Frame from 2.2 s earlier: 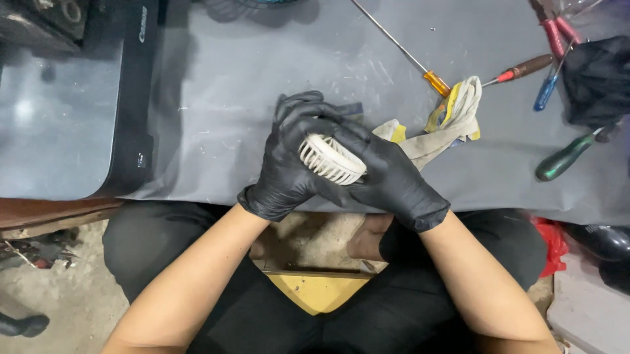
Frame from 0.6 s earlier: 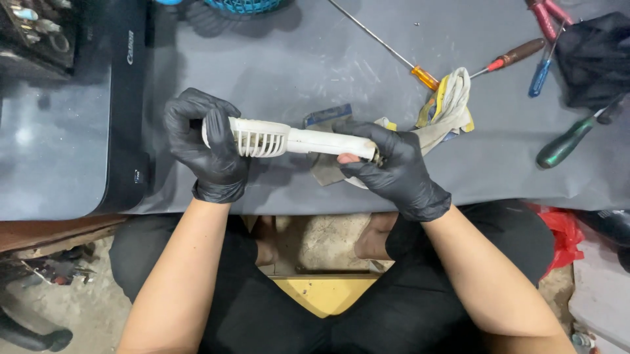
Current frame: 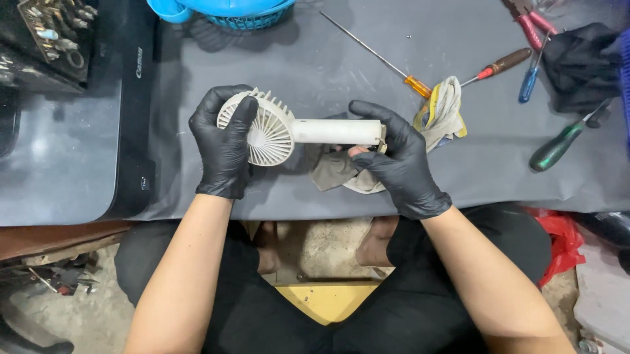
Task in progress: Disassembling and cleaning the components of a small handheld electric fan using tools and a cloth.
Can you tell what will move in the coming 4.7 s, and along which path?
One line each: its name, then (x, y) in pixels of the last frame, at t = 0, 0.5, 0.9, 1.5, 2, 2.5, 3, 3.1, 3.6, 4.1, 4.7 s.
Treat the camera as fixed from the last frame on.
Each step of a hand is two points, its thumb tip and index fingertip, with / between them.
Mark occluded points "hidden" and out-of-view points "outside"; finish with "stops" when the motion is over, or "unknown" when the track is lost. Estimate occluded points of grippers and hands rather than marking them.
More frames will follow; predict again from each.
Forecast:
white handheld fan: (293, 130) (297, 138) (314, 152) (314, 153) (314, 151) (313, 152) (300, 118) (283, 118) (293, 124) (323, 143) (323, 138)
grey and yellow cloth: (436, 120) (436, 120) (436, 120) (436, 120) (436, 120) (436, 120) (436, 120) (436, 120) (409, 132) (390, 142) (398, 146)
left hand: (256, 98)/(244, 92) (267, 104)/(248, 100) (311, 139)/(279, 120) (313, 139)/(282, 119) (311, 140)/(282, 120) (312, 139)/(284, 120) (292, 104)/(301, 102) (273, 90)/(301, 104) (287, 109)/(319, 113) (316, 129)/(333, 163) (317, 123)/(334, 157)
right hand: (338, 151)/(353, 105) (344, 150)/(347, 133) (333, 168)/(338, 145) (329, 168)/(334, 148) (332, 167)/(337, 148) (330, 165)/(333, 148) (340, 139)/(338, 149) (369, 119)/(363, 113) (474, 77)/(478, 69) (337, 143)/(347, 138) (334, 126)/(353, 135)

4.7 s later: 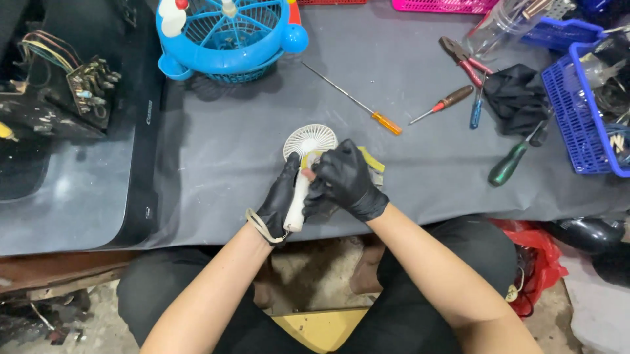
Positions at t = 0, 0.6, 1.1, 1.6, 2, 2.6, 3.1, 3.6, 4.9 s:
white handheld fan: (306, 165) (315, 163) (315, 165) (322, 152) (329, 155) (324, 167) (285, 154) (288, 139) (301, 158)
grey and yellow cloth: (366, 167) (334, 164) (334, 157) (316, 173) (343, 157) (338, 163) (345, 167) (343, 167) (348, 178)
left hand: (300, 154)/(316, 181) (306, 150)/(323, 158) (317, 163)/(319, 145) (295, 150)/(327, 153) (311, 154)/(335, 157) (331, 164)/(331, 138) (280, 153)/(266, 154) (321, 176)/(320, 171) (304, 179)/(284, 145)
right hand: (314, 154)/(331, 161) (326, 151)/(333, 136) (324, 161)/(336, 135) (321, 170)/(327, 160) (338, 128)/(349, 127) (330, 142)/(342, 143) (342, 145)/(351, 119) (320, 172)/(322, 149) (352, 127)/(366, 113)

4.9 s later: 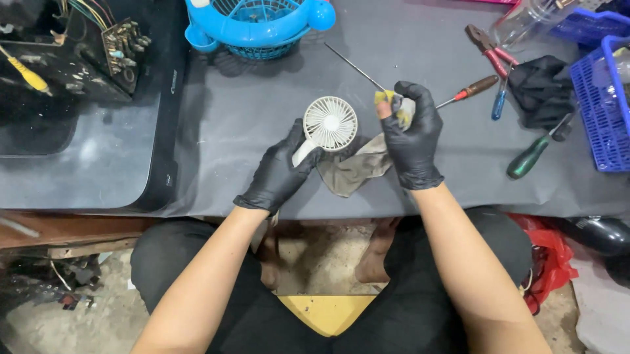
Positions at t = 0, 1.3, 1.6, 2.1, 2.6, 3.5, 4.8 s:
white handheld fan: (323, 133) (334, 147) (329, 150) (337, 148) (334, 137) (337, 145) (351, 127)
grey and yellow cloth: (369, 155) (355, 170) (357, 167) (361, 172) (354, 151) (360, 173) (386, 146)
left hand: (325, 154)/(306, 119) (332, 167)/(323, 138) (327, 170)/(322, 144) (331, 168)/(324, 132) (343, 166)/(330, 149) (345, 228)/(339, 228) (330, 174)/(324, 153)
right hand: (377, 104)/(393, 90) (339, 126)/(337, 112) (335, 143)/(334, 132) (357, 137)/(355, 125) (335, 139)/(340, 125) (362, 133)/(370, 129) (325, 146)/(325, 127)

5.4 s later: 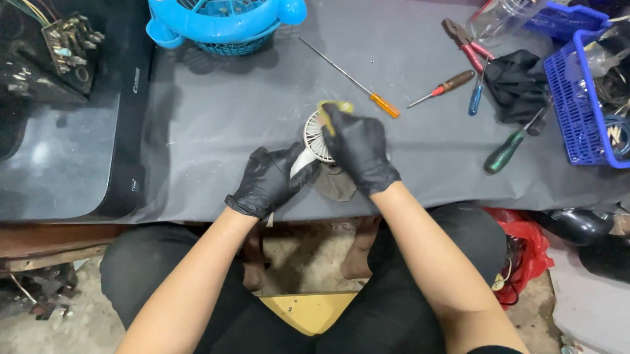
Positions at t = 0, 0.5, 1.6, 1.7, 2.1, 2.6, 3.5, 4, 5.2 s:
white handheld fan: (315, 146) (315, 141) (307, 118) (314, 113) (320, 117) (319, 130) (336, 133) (330, 139) (320, 148)
grey and yellow cloth: (337, 162) (339, 159) (358, 148) (337, 152) (347, 130) (338, 160) (348, 170) (347, 169) (339, 174)
left hand: (311, 169)/(303, 146) (312, 167)/(302, 148) (305, 140)/(310, 115) (303, 146)/(308, 122) (316, 151)/(308, 126) (307, 168)/(311, 138) (307, 172)/(326, 147) (309, 174)/(316, 144) (309, 175)/(305, 149)
right hand: (325, 129)/(323, 109) (332, 126)/(329, 108) (298, 155)/(305, 156) (316, 137)/(324, 137) (336, 129)/(346, 117) (323, 127)/(319, 117) (360, 94)/(356, 80) (343, 128)/(331, 117) (320, 112)/(316, 100)

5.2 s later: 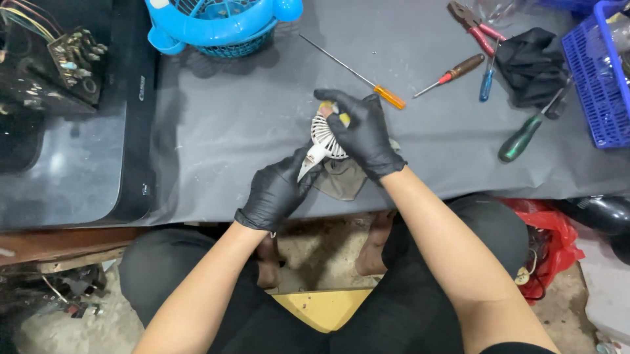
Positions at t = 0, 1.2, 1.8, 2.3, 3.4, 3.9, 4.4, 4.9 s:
white handheld fan: (323, 144) (321, 128) (312, 114) (309, 112) (266, 109) (269, 104) (291, 113) (288, 105)
grey and yellow cloth: (343, 169) (379, 144) (364, 142) (384, 136) (379, 146) (412, 120) stops
long orange-handled screwdriver: (361, 78) (361, 78) (361, 78) (361, 78) (412, 35) (442, 39) (400, 40) (391, 30)
left hand: (314, 172)/(309, 145) (302, 156)/(325, 160) (287, 140)/(318, 149) (277, 124)/(301, 162) (289, 151)/(281, 127) (265, 126)/(276, 125) (279, 133)/(293, 127) (289, 150)/(270, 112)
right hand: (322, 108)/(317, 96) (447, 73)/(449, 57) (315, 134)/(310, 128) (431, 68)/(438, 32) (427, 62)/(430, 54) (453, 72)/(450, 63) (396, 70)/(388, 50) (380, 56)/(374, 44)

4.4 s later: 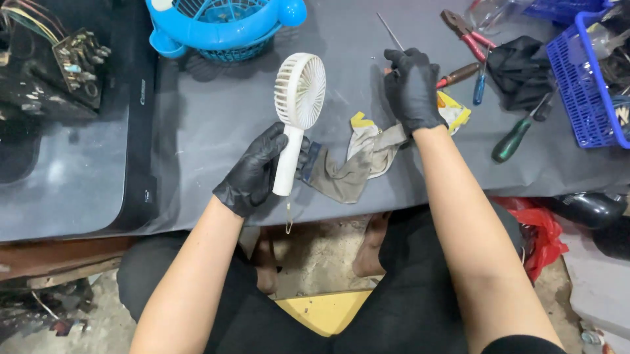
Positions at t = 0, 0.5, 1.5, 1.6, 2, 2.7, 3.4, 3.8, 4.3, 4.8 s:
white handheld fan: (296, 116) (295, 108) (291, 109) (293, 105) (296, 108) (299, 105) (309, 114) (302, 115) (300, 114) (297, 116)
long orange-handled screwdriver: (399, 44) (389, 34) (394, 69) stops
left hand: (286, 136)/(298, 130) (297, 153)/(276, 116) (296, 137)/(281, 115) (303, 140)/(285, 121) (310, 142)/(290, 124) (307, 142)/(291, 120) (319, 151)/(299, 127) (315, 149)/(293, 124) (317, 151)/(295, 129) (317, 152)/(294, 131)
right hand: (393, 73)/(385, 53) (377, 59)/(371, 48) (327, 123)/(327, 118) (317, 139)/(318, 134) (313, 139)/(311, 134) (318, 160)/(314, 150) (316, 162)/(317, 161) (321, 153)/(317, 149) (317, 141)/(317, 134) (317, 140)/(315, 136)

